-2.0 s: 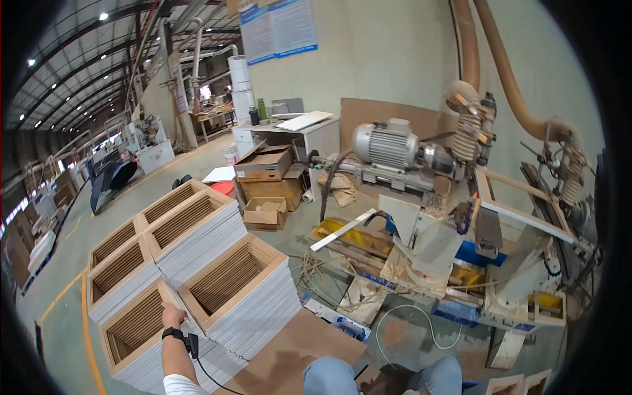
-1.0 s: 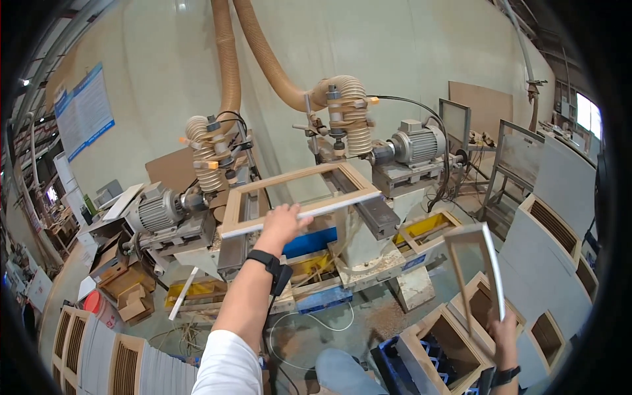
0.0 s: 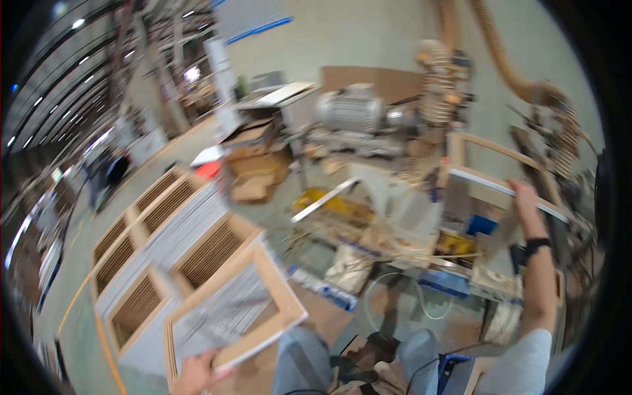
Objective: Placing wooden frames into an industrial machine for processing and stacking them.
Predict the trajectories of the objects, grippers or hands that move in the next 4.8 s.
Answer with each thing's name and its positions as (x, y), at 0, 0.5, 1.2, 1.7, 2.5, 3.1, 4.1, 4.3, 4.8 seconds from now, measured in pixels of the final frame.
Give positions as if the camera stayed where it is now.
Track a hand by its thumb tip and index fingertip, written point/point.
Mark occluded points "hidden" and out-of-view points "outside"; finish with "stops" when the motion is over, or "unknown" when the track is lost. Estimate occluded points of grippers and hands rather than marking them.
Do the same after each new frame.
wooden frame with white edge: (233, 314) (135, 310) (141, 300) (141, 300) (141, 300) (141, 300) hidden hidden hidden
wooden frame with white edge: (506, 176) (497, 168) (497, 168) (497, 168) (341, 301) (205, 311) (136, 303) stops
wooden frame with white edge: hidden hidden (478, 387) outside (515, 179) (514, 176) (507, 173) stops
left hand: (233, 369)/(218, 349) (157, 335)/(145, 331) (173, 309)/(160, 288) (522, 211)/(522, 180) (327, 364)/(310, 342) (209, 363)/(196, 355) (151, 329)/(141, 328) (154, 324)/(143, 316) (179, 280)/(157, 277)
right hand: (516, 189)/(514, 183) (498, 238)/(500, 217) (465, 394)/(481, 393) outside (528, 202)/(524, 199) (536, 204)/(531, 200) (520, 231)/(518, 210) (513, 288)/(516, 265) (519, 322)/(528, 305)

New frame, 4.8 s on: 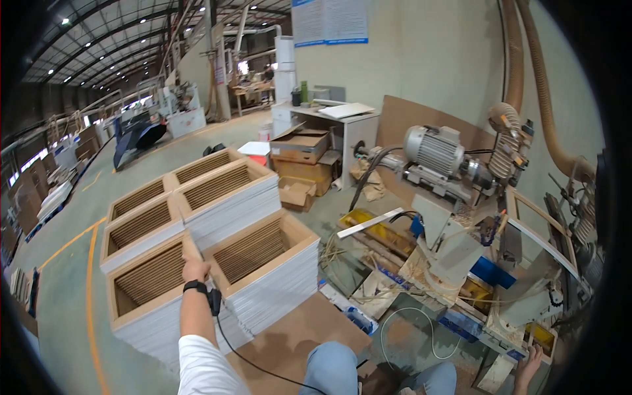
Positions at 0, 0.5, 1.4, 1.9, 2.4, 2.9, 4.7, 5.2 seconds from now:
wooden frame with white edge: (541, 232) (541, 232) (541, 232) (541, 232) (541, 232) (541, 232) (186, 298) (159, 272)
wooden frame with white edge: hidden hidden hidden hidden hidden outside (527, 223) (543, 232)
left hand: (209, 264)/(183, 255) (325, 362)/(333, 339) outside/(333, 383) (427, 384)/(430, 374) (433, 392)/(436, 384) (456, 382)/(460, 369) (200, 346)/(181, 337) (157, 311)/(148, 296)
right hand: (522, 363)/(533, 348) (492, 379)/(502, 367) outside unknown

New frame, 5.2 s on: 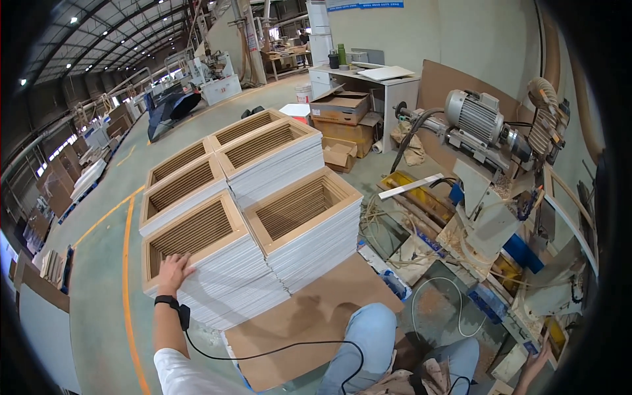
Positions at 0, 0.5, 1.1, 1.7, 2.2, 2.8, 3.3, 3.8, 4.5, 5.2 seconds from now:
wooden frame with white edge: (571, 217) (571, 217) (559, 221) (457, 301) (360, 254) (190, 245) (273, 244) stops
wooden frame with white edge: hidden outside hidden (573, 226) (571, 221) (561, 212) (561, 212) (561, 212) (488, 301) (262, 241)
wooden frame with white edge: hidden hidden hidden hidden hidden hidden (510, 382) outside (593, 235) (568, 219)
left hand: (195, 272)/(187, 257) (355, 255)/(361, 225) (573, 257)/(569, 238) (408, 347)/(409, 325) (300, 323)/(283, 306) (198, 269)/(183, 264) (213, 257)/(200, 231) (566, 269)/(576, 247) (467, 361)/(475, 335) (252, 296)/(234, 278)
right hand: (533, 351)/(547, 340) outside unknown

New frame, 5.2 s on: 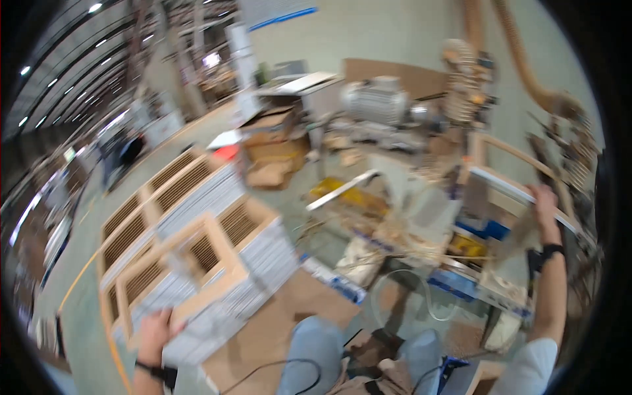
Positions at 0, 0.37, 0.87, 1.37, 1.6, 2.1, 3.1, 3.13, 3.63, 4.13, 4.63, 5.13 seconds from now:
wooden frame with white edge: (180, 278) (134, 291) (146, 275) (146, 275) (146, 275) (146, 275) (146, 275) (146, 275) hidden hidden hidden hidden
wooden frame with white edge: (521, 182) (525, 173) (525, 173) (525, 173) (525, 173) (523, 241) (159, 281) (149, 284) (141, 272) stops
wooden frame with white edge: hidden hidden hidden outside outside (592, 217) (515, 176) (515, 176) (515, 176) (515, 176) (515, 180) (526, 248)
left hand: (187, 326)/(171, 312) (146, 319)/(134, 314) (150, 307)/(141, 291) (348, 282)/(359, 248) (521, 267)/(537, 236) (528, 292)/(521, 263) (172, 324)/(155, 320) (164, 322)/(147, 318) (144, 306)/(135, 293) (230, 269)/(227, 241) (518, 193)/(515, 173) (518, 290)/(509, 261)
right hand: (536, 197)/(533, 186) (509, 246)/(513, 225) (505, 351)/(516, 341) outside outside unknown

